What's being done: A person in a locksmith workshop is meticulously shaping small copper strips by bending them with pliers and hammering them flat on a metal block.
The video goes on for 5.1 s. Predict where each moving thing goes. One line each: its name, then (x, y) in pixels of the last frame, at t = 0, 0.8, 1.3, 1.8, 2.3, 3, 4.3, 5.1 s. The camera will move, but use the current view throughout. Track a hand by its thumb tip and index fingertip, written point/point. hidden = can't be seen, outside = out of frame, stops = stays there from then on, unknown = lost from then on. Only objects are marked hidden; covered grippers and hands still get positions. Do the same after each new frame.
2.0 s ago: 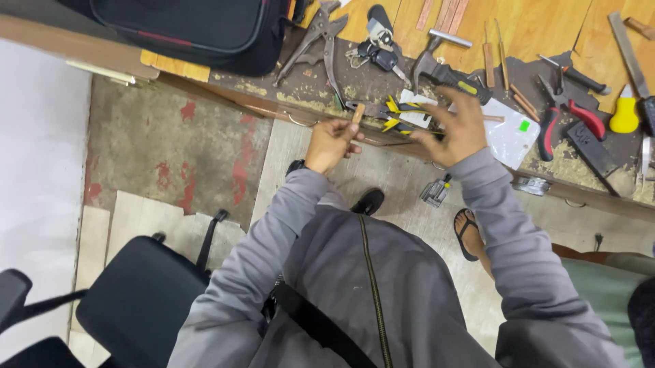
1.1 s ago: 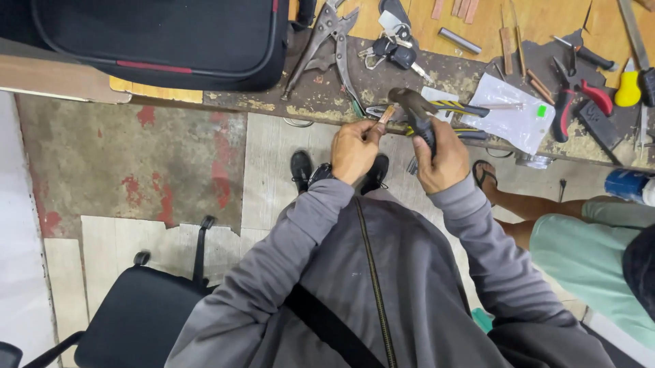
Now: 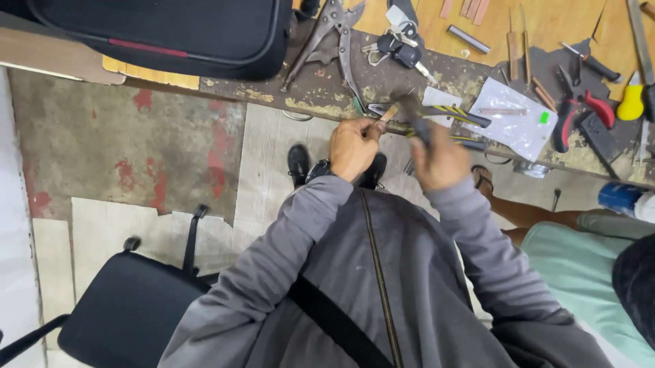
claw hammer with black grip: (418, 121) (437, 131) (437, 127) (431, 132) (426, 135) (440, 130) (430, 118) (434, 116)
right hand: (414, 142)/(427, 128) (430, 148)/(443, 127) (431, 142)/(442, 130) (426, 147)/(439, 136) (422, 152)/(437, 140) (444, 160)/(449, 139) (437, 138)/(441, 112) (439, 141)/(446, 114)

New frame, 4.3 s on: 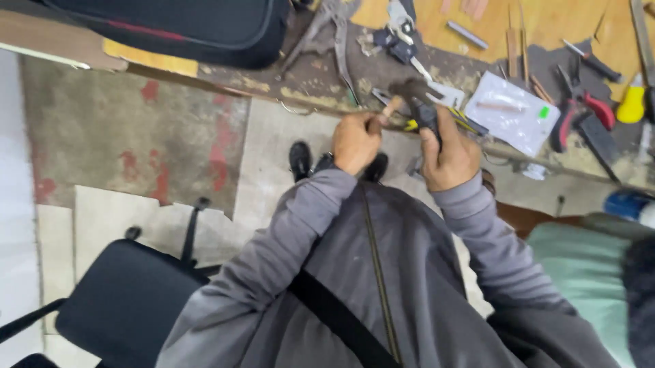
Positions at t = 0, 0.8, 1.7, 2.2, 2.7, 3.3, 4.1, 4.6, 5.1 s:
copper-handled lock pick: (390, 109) (389, 110) (390, 110) (447, 151) (513, 171) (498, 162) (479, 155) (430, 105) (359, 68)
claw hammer with black grip: (426, 114) (430, 113) (452, 99) (498, 96) (508, 100) stops
left hand: (376, 119)/(380, 123) (381, 116)/(381, 123) (378, 119)/(379, 128) (435, 159)/(450, 155) (503, 183)/(516, 169) (494, 173)/(504, 167) (489, 157)/(492, 151) (431, 100)/(433, 90) (359, 48)/(356, 41)
right hand: (429, 133)/(435, 107) (431, 135)/(440, 109) (459, 126)/(465, 99) (525, 108)/(541, 85) (542, 139)/(538, 126) (521, 131)/(526, 123) (481, 143)/(482, 132) (497, 112)/(508, 99) (417, 125)/(441, 93)

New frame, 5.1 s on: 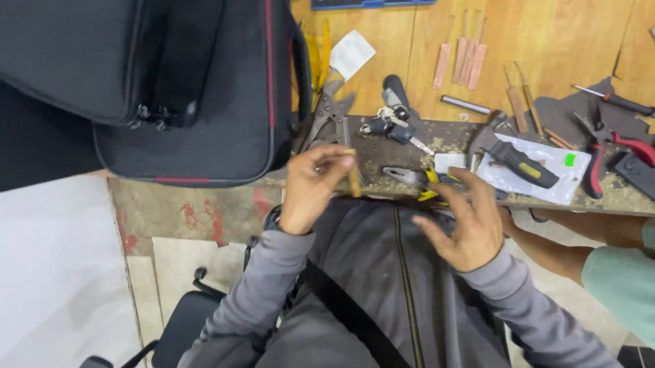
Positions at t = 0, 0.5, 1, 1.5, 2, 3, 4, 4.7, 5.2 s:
copper-handled lock pick: (353, 174) (415, 141) (429, 150) (425, 166) (431, 170) (438, 163) (446, 133) (457, 121) (463, 116)
metal locking pliers: (330, 121) (330, 112) (338, 144) (382, 171) (402, 173) (410, 169) (412, 140) (422, 119) (427, 113)
left hand: (350, 159)/(348, 149) (346, 148)/(327, 118) (371, 162)/(369, 154) (413, 194)/(387, 138) (423, 195)/(412, 131) (429, 189)/(424, 128) (442, 158)/(417, 97) (469, 112)/(457, 110) (476, 104)/(454, 116)
right hand: (416, 215)/(434, 185) (414, 154)/(402, 149) (430, 159)/(422, 153) (431, 165)/(421, 157) (435, 167)/(424, 163) (441, 161)/(432, 160) (422, 222)/(424, 159) (420, 190)/(431, 152) (418, 183)/(429, 156)

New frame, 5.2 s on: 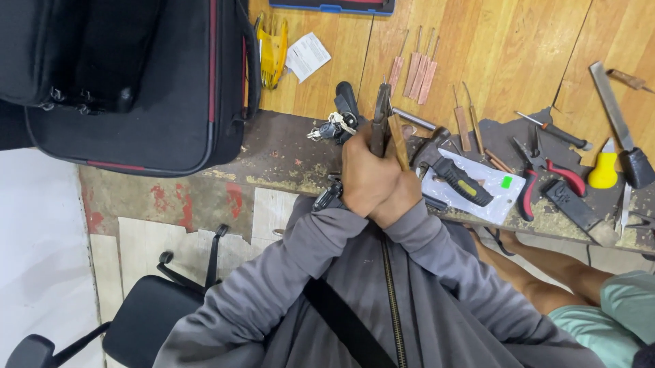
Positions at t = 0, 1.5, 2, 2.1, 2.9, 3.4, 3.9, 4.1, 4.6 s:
copper-handled lock pick: (397, 138) (394, 171) (397, 171) (396, 169) (340, 164) (365, 167) (351, 165) (376, 162) (396, 154)
metal locking pliers: (380, 127) (380, 169) (383, 171) (381, 168) (336, 149) (351, 163) (355, 166) (381, 162) (401, 158)
left hand: (407, 129)/(391, 136) (369, 172)/(397, 173) (375, 174)/(398, 190) (367, 170)/(397, 184) (334, 145)/(348, 165) (350, 161)/(372, 158) (359, 200)/(362, 180) (385, 222)/(383, 193) (392, 224)/(393, 189)
right hand: (367, 194)/(381, 169) (395, 184)/(391, 187) (392, 184)/(394, 188) (389, 182)/(394, 186) (441, 180)/(454, 168) (409, 186)/(400, 175) (349, 219)/(350, 194) (367, 211)/(378, 198) (382, 206)/(387, 197)

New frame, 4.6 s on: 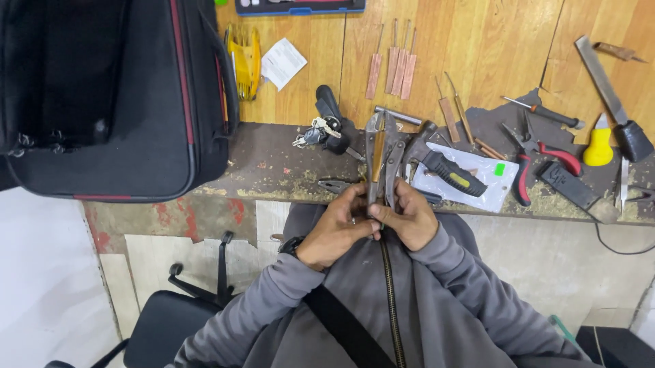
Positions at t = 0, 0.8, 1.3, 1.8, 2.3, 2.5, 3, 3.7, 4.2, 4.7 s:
copper-handled lock pick: (379, 152) (312, 127) (312, 127) hidden hidden hidden (308, 196) (325, 206) (323, 201) (307, 168)
metal locking pliers: (384, 155) (370, 156) (297, 187) (230, 228) (234, 216) (238, 212) (271, 213) (298, 207) (299, 202) (289, 177)
left hand: (381, 224)/(380, 187) (381, 207)/(355, 212) (302, 201)/(316, 183) (228, 246)/(253, 214) (228, 226)/(258, 201) (232, 225)/(262, 204) (278, 215)/(294, 189) (309, 215)/(302, 178) (312, 209)/(304, 176) (308, 174)/(289, 146)
right hand: (369, 207)/(374, 196) (363, 199)/(373, 202) (334, 263)/(339, 234) (237, 141)/(248, 118) (249, 155)/(266, 135) (269, 144)/(279, 134) (307, 184)/(309, 171) (324, 191)/(326, 179) (321, 187)/(322, 177) (326, 222)/(330, 188)

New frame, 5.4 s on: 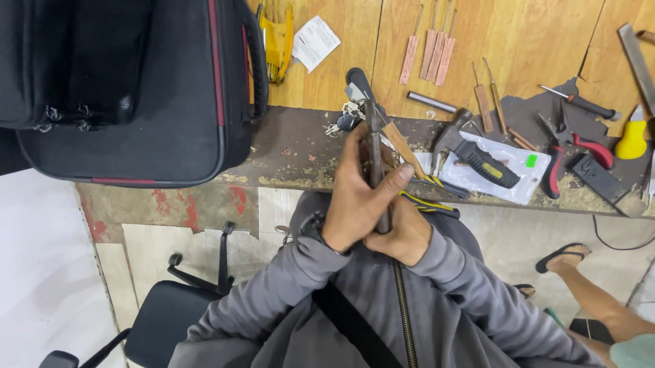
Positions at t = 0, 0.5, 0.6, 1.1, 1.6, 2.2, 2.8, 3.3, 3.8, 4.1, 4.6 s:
copper-handled lock pick: (400, 146) (392, 163) (389, 165) (400, 162) (396, 165) (399, 164) (448, 199) (431, 195) (415, 184) (401, 174) (391, 174)
metal locking pliers: (376, 162) (376, 178) (375, 178) (380, 170) (376, 174) (375, 172) (409, 199) (393, 192) (384, 184) (377, 182) (375, 184)
left hand: (409, 171)/(369, 123) (392, 167)/(397, 141) (389, 169)/(393, 144) (404, 168)/(400, 143) (398, 172)/(395, 147) (407, 207)/(396, 120) (449, 254)/(443, 249) (442, 238)/(427, 244) (437, 218)/(439, 208) (426, 209)/(434, 184) (419, 207)/(420, 176)
right hand: (362, 233)/(364, 208) (370, 247)/(367, 220) (369, 248)/(367, 220) (373, 215)/(375, 206) (372, 215)/(380, 212) (372, 201)/(376, 195) (378, 247)/(398, 211) (368, 241)/(374, 220) (377, 219)/(375, 206) (365, 223)/(374, 201) (370, 231)/(368, 190)

